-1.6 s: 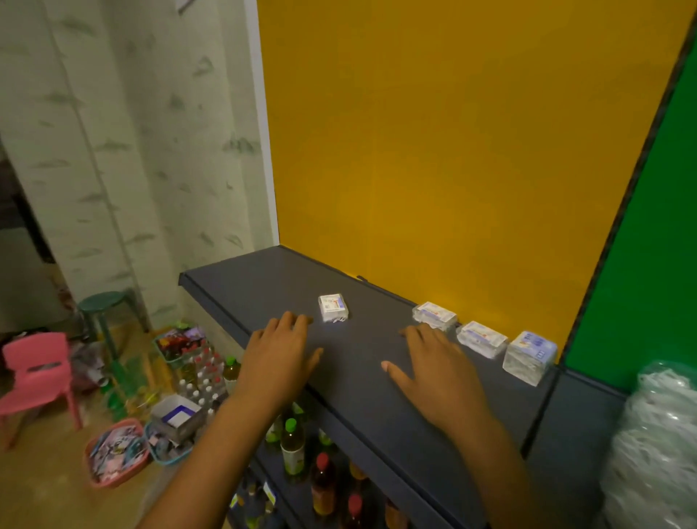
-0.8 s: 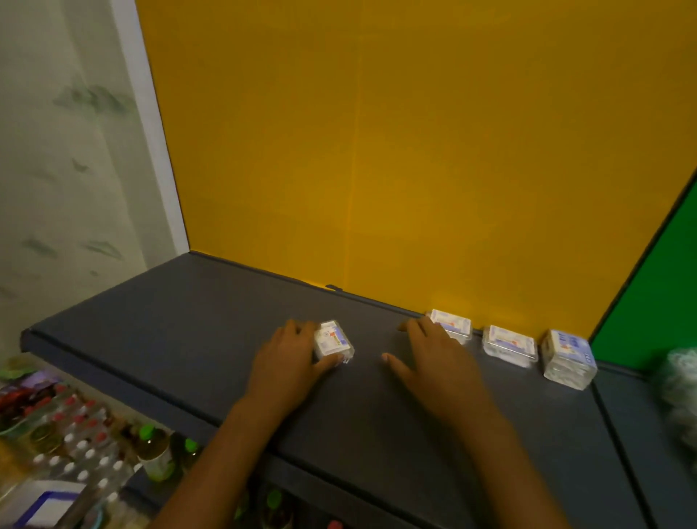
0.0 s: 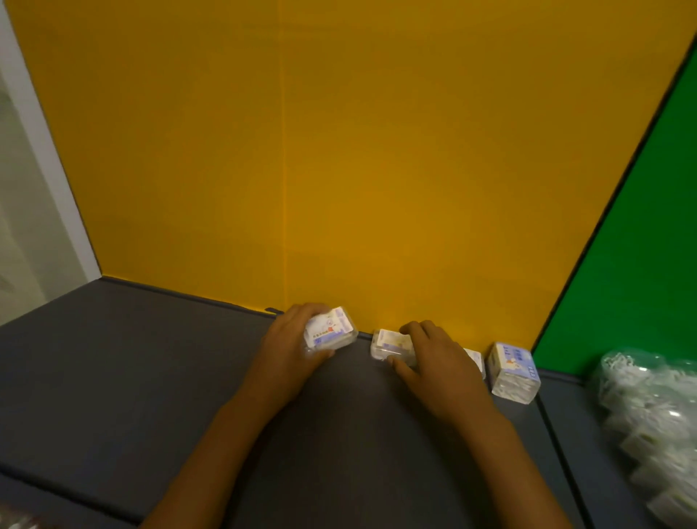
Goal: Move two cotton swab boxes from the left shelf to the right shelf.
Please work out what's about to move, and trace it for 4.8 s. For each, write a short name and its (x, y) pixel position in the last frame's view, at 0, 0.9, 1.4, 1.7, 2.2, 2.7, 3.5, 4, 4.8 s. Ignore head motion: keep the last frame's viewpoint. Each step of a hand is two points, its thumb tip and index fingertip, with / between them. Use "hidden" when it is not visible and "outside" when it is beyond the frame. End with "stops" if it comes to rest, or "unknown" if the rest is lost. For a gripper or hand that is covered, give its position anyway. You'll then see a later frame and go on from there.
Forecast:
flat clear cotton swab box with white label: (330, 329) (356, 309) (335, 340) (356, 426) outside hidden hidden outside outside
flat clear cotton swab box with white label: (392, 346) (394, 347) (447, 364) (508, 437) outside hidden hidden outside outside
left hand: (333, 349)/(329, 306) (355, 327)/(345, 287) (335, 365)/(318, 307) (357, 445)/(344, 375) outside unknown
right hand: (387, 352)/(396, 323) (394, 358)/(407, 324) (453, 400)/(467, 350) (524, 495)/(549, 427) outside unknown

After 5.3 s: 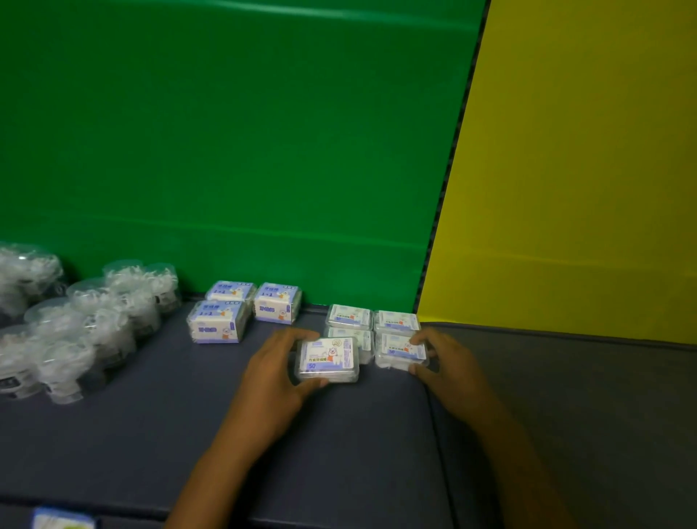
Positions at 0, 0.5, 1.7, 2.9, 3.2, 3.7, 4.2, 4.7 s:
flat clear cotton swab box with white label: (328, 359) (346, 375) stops
left hand: (326, 381)/(317, 337) (344, 393)/(336, 346) outside outside outside outside outside outside
right hand: (410, 367)/(411, 343) (409, 341)/(420, 318) (56, 378)/(110, 329) outside outside outside outside outside

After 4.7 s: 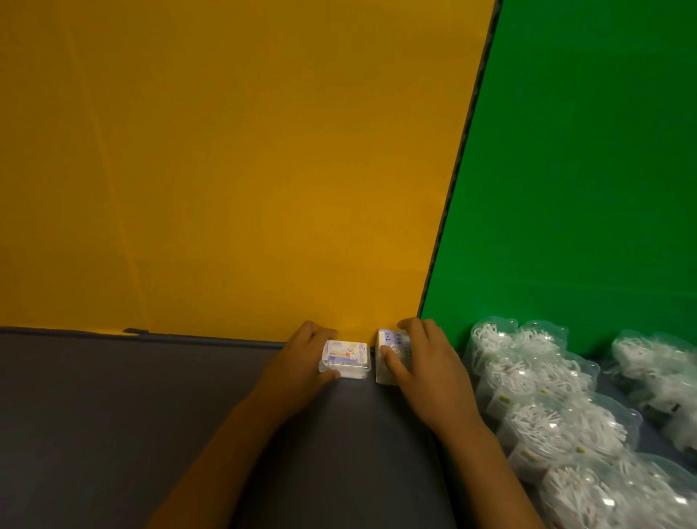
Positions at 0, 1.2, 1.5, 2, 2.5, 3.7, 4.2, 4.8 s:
flat clear cotton swab box with white label: (345, 359) (337, 312) (344, 326) outside hidden outside outside outside
thick cotton swab box with blue label: (391, 354) (399, 350) (422, 343) (654, 503) outside outside outside outside
left hand: (343, 370)/(337, 327) (334, 334)/(323, 289) (342, 353)/(325, 300) outside/(465, 456) unknown
right hand: (384, 346)/(397, 326) (392, 371)/(415, 340) (437, 383)/(440, 328) outside unknown

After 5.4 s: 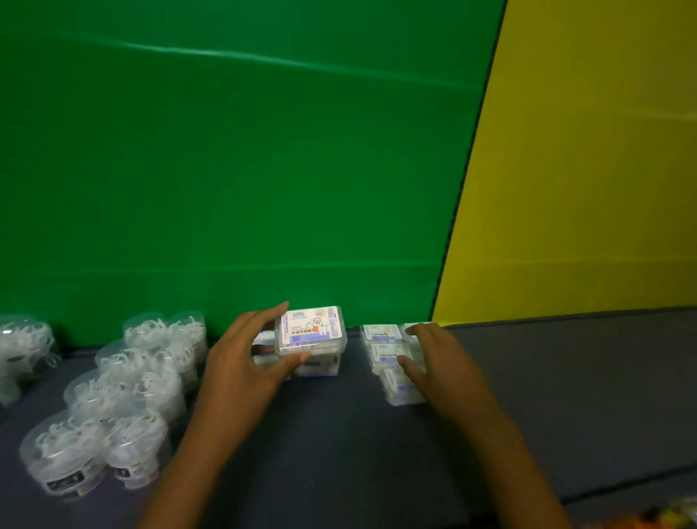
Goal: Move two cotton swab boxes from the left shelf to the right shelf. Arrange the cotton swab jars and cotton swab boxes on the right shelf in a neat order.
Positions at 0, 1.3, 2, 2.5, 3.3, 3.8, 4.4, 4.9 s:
flat clear cotton swab box with white label: (310, 330) (486, 375) (481, 390) (481, 390) hidden hidden hidden hidden
left hand: (302, 357)/(289, 305) (477, 388)/(459, 360) (408, 373)/(380, 346) (258, 522)/(220, 464) unknown
right hand: (399, 351)/(406, 324) (503, 343)/(498, 335) (456, 349)/(455, 322) (347, 457)/(349, 394) outside outside outside outside

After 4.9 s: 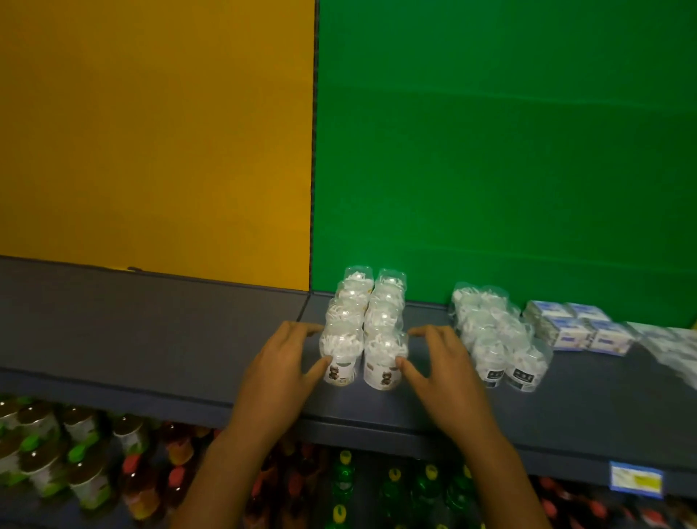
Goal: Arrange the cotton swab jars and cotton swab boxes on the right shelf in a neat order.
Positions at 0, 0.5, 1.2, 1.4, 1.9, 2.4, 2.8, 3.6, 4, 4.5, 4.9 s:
left hand: (330, 355)/(323, 326) (342, 349)/(344, 317) (336, 304)/(339, 286) (341, 308)/(342, 291) (340, 297)/(340, 285) (350, 287)/(350, 274) (347, 286)/(348, 274) (349, 272)/(350, 262) (343, 271)/(344, 261) (347, 272)/(346, 261) (432, 287)/(428, 274)
right hand: (397, 355)/(409, 332) (375, 352)/(385, 321) (379, 304)/(383, 293) (386, 307)/(379, 297) (387, 297)/(384, 285) (385, 290)/(380, 277) (384, 291)/(377, 275) (391, 277)/(389, 266) (387, 276)/(385, 265) (419, 287)/(423, 273) (489, 314)/(489, 297)

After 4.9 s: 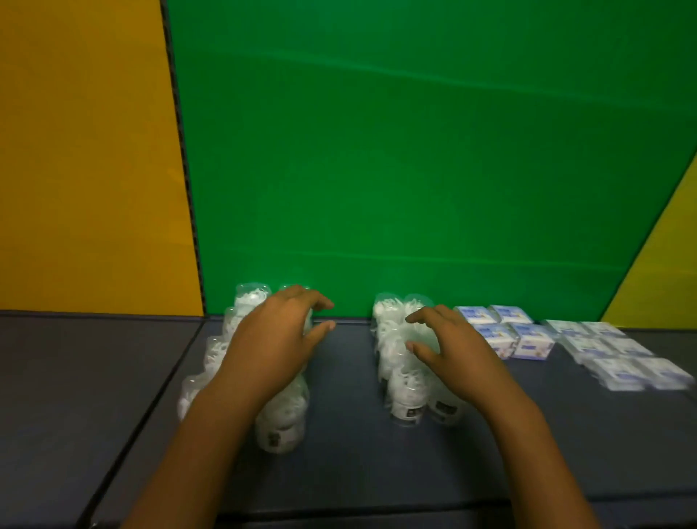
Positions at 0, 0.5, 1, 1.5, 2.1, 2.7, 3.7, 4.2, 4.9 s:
left hand: (333, 318)/(330, 299) (426, 404)/(425, 375) (417, 398)/(421, 372) (404, 347)/(405, 335) (401, 326)/(395, 309) (396, 306)/(396, 298) (482, 308)/(471, 290) (498, 354)/(475, 305) (483, 345)/(471, 307)
right hand: (407, 341)/(406, 318) (459, 392)/(450, 366) (466, 392)/(457, 368) (454, 352)/(447, 338) (444, 327)/(440, 312) (431, 306)/(426, 297) (514, 324)/(507, 309) (534, 348)/(524, 307) (530, 352)/(518, 311)

